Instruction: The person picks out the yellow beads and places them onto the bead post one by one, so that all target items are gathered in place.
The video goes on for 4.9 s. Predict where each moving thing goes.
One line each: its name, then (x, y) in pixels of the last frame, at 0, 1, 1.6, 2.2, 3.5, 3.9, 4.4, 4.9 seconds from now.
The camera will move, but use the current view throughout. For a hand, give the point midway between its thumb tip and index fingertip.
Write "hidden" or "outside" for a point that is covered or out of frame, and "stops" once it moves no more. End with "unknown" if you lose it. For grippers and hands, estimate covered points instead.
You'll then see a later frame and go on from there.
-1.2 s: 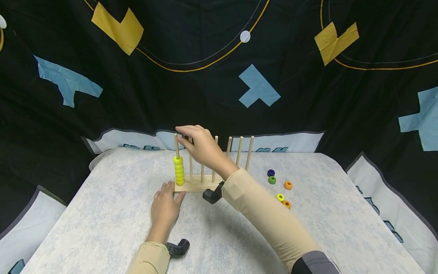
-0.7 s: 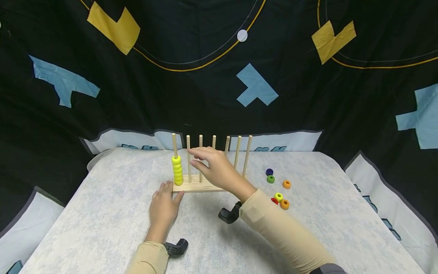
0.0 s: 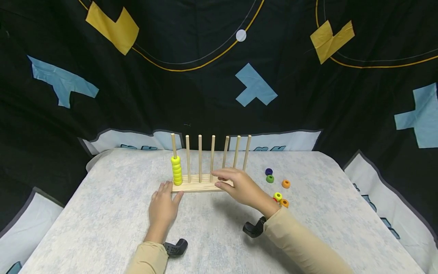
yellow bead: (278, 196) (278, 196) (278, 196) hidden (260, 177) (238, 172) (214, 154) (207, 138)
right hand: (209, 179) (271, 179) (270, 190) (268, 190) (250, 176) (229, 172) (206, 155) (199, 138)

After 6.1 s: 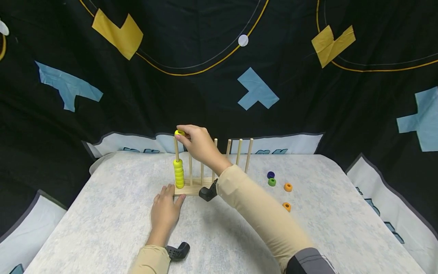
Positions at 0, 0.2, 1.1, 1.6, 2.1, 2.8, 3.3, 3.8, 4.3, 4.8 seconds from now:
yellow bead: (179, 134) (176, 133) (178, 157) stops
yellow bead: (265, 205) (265, 205) (265, 205) (265, 205) (265, 205) (265, 205) (265, 203) (261, 200) (241, 187) (213, 169)
right hand: (171, 133) (169, 133) (177, 140) (205, 173) (232, 196) (258, 197) (255, 201) (251, 200) (232, 188) (205, 170)

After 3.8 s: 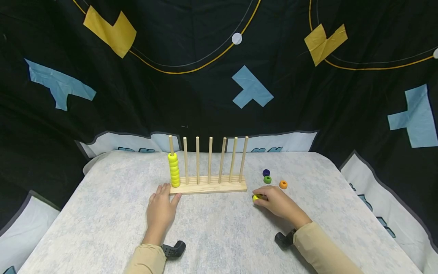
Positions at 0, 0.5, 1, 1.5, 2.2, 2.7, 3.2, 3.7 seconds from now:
yellow bead: (256, 198) (237, 185) (208, 167) (203, 146) (186, 132) (171, 134) (171, 136) (172, 151)
right hand: (247, 198) (227, 186) (200, 169) (192, 148) (176, 134) (161, 134) (161, 137) unknown

